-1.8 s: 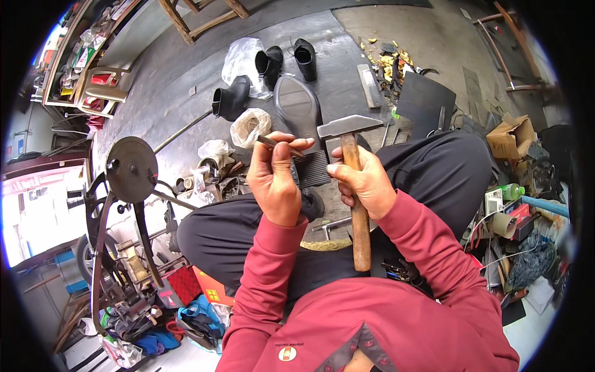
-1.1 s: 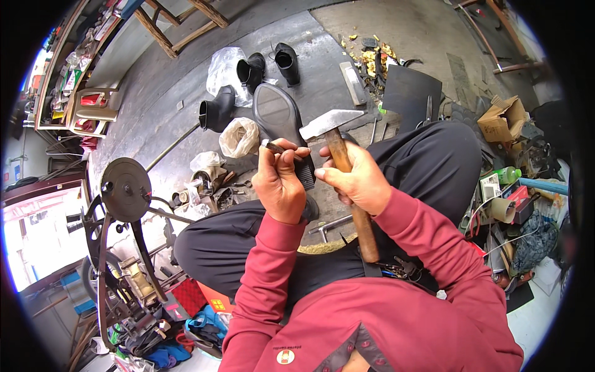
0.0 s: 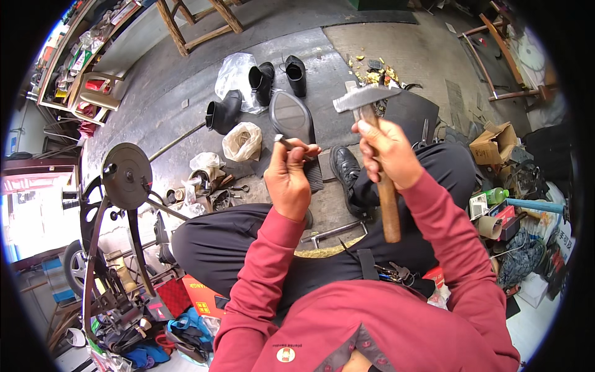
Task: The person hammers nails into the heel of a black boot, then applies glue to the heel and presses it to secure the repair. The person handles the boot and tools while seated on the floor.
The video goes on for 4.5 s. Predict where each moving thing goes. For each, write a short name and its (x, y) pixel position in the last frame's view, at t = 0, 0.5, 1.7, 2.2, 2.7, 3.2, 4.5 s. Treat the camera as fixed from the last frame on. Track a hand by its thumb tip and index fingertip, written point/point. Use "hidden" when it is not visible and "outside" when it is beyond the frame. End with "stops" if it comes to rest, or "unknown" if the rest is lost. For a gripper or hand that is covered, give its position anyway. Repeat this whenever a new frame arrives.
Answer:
wooden-handled hammer: (377, 149) (358, 158) (352, 149) stops
metal nail punch: (290, 145) (250, 163) hidden hidden hidden hidden hidden
black heeled ankle boot: (295, 128) (295, 128) (295, 152) (318, 104) (297, 139) (285, 134) (266, 150)
left hand: (297, 145)/(304, 145) (246, 160)/(254, 154) (254, 156)/(245, 152) (271, 145)/(274, 135) (331, 175)/(319, 163) (325, 168)/(313, 154) (273, 203)/(266, 187)
right hand: (362, 125)/(354, 133) (352, 147)/(352, 150) (308, 134)/(308, 121) (362, 89)/(349, 81) (365, 130)/(334, 110) (363, 134)/(328, 110) (318, 172)/(305, 158)

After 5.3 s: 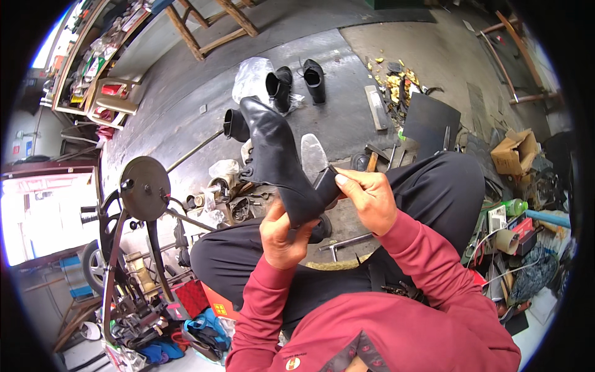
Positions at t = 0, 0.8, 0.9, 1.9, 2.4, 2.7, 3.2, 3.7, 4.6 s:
black heeled ankle boot: (281, 166) (280, 163) (281, 163) (264, 209) (266, 241) (289, 218) (294, 150) (310, 143) (362, 132)
left hand: (315, 220)/(312, 204) (309, 222)/(310, 204) (307, 221)/(307, 204) (313, 233)/(305, 205) (307, 249)/(309, 232) (314, 252)/(323, 238) (344, 210)/(329, 205) (351, 200)/(333, 177) (246, 243)/(240, 239)
right hand: (338, 178)/(328, 169) (326, 193)/(320, 166) (325, 193)/(319, 166) (314, 207)/(302, 185) (325, 204)/(315, 184) (334, 195)/(322, 183) (337, 183)/(333, 177) (375, 162)/(363, 150) (417, 134)/(411, 113)

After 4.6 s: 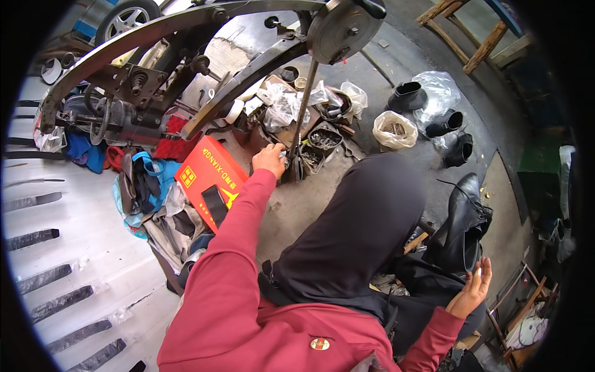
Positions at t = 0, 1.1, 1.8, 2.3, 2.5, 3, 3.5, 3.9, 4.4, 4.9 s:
black heeled ankle boot: (462, 228) (492, 252) (449, 220) (434, 214) (438, 218) (438, 220) (439, 219) (439, 219) (443, 205) (423, 149)
small white glue bottle: (283, 155) (470, 289) (446, 288) (434, 279) (433, 277) (435, 274) (438, 275) (441, 274) (457, 279) (459, 279)
left hand: (283, 157)/(283, 148) (446, 288)/(459, 288) (426, 256)/(441, 247) (426, 252)/(436, 239) (430, 256)/(443, 248) (432, 257)/(445, 249) (432, 258)/(444, 249) (431, 258)/(445, 251) (449, 226)/(453, 214) (428, 184)/(427, 174)
right hand: (480, 272)/(488, 260) (442, 316)/(490, 284) (444, 290)/(449, 277) (431, 279)/(439, 271) (429, 276)/(437, 269) (432, 271)/(441, 266) (435, 271)/(444, 267) (437, 271)/(448, 267) (452, 281)/(463, 274) (452, 278)/(462, 274)

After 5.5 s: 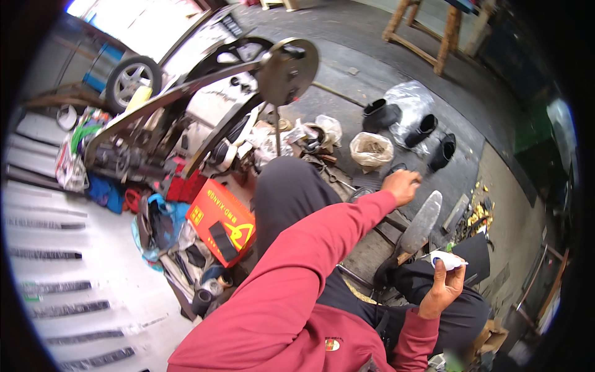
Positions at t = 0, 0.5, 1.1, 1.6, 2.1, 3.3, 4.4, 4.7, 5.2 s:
small white glue bottle: (447, 260) (416, 228) (284, 162) (278, 153) (293, 149) (297, 151) (401, 219) (408, 231) (396, 204)
thin metal needle: hidden hidden hidden hidden (296, 104) hidden (421, 223) (426, 233) (435, 236)
left hand: (418, 185)/(418, 181) (416, 256)/(426, 214) (304, 162)/(298, 147) (301, 150)/(294, 140) (313, 147)/(306, 143) (320, 150)/(313, 144) (415, 225)/(415, 224) (418, 233)/(420, 233) (409, 210)/(409, 208)
right hand: (439, 261)/(448, 258) (411, 235)/(417, 222) (328, 120)/(330, 117) (297, 105)/(299, 103) (296, 104)/(297, 104) (299, 106)/(297, 103) (422, 230)/(424, 223) (428, 243)/(430, 241) (444, 247)/(444, 249)

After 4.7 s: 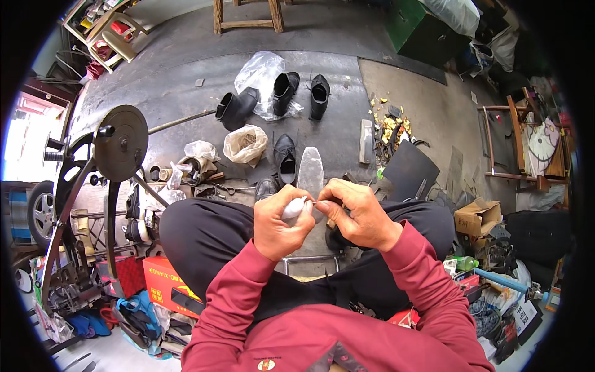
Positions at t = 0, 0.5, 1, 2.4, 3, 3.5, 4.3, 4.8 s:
small white glue bottle: (294, 209) (270, 191) (298, 201) (287, 196) (303, 209) (302, 202) (307, 215) (312, 226)
thin metal needle: (313, 200) (325, 196) (337, 193) (326, 210) (324, 201) (337, 200) (327, 215) (331, 229)
left hand: (307, 204)/(308, 204) (287, 187)/(284, 186) (313, 194)/(308, 188) (293, 197)/(290, 191) (316, 207)/(317, 200) (305, 200)/(304, 192) (321, 208)/(303, 211) (323, 219)/(306, 221)
right hand: (321, 207)/(325, 204) (337, 203)/(341, 204) (342, 195)/(347, 202) (332, 210)/(334, 214) (329, 205)/(331, 202) (338, 206)/(338, 208) (332, 221)/(337, 219) (338, 234)/(347, 231)

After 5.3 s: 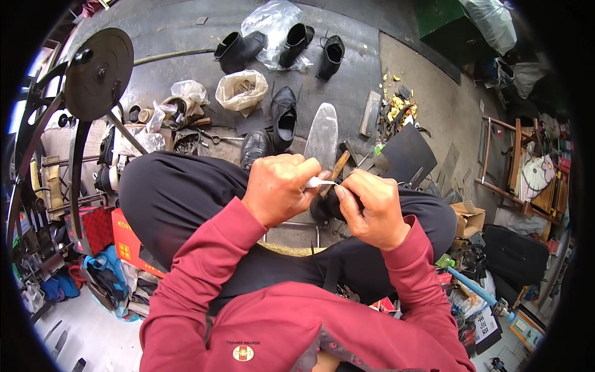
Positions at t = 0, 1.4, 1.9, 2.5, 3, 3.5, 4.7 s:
small white glue bottle: (313, 182) (301, 174) (295, 166) (244, 190) (216, 187) (198, 158) (416, 134)
thin metal needle: (337, 184) (338, 173) hidden hidden (136, 96) hidden hidden
left hand: (325, 176)/(306, 179) (333, 177)/(333, 169) (323, 161)/(309, 173) (271, 161)/(263, 154) (250, 162)/(229, 162) (215, 144)/(189, 98) (290, 138)/(286, 113)
right hand: (339, 193)/(346, 193) (345, 179)/(340, 194) (351, 177)/(347, 187) (202, 87)/(205, 93) (135, 99)/(143, 97) (203, 75)/(199, 69) (401, 145)/(409, 127)

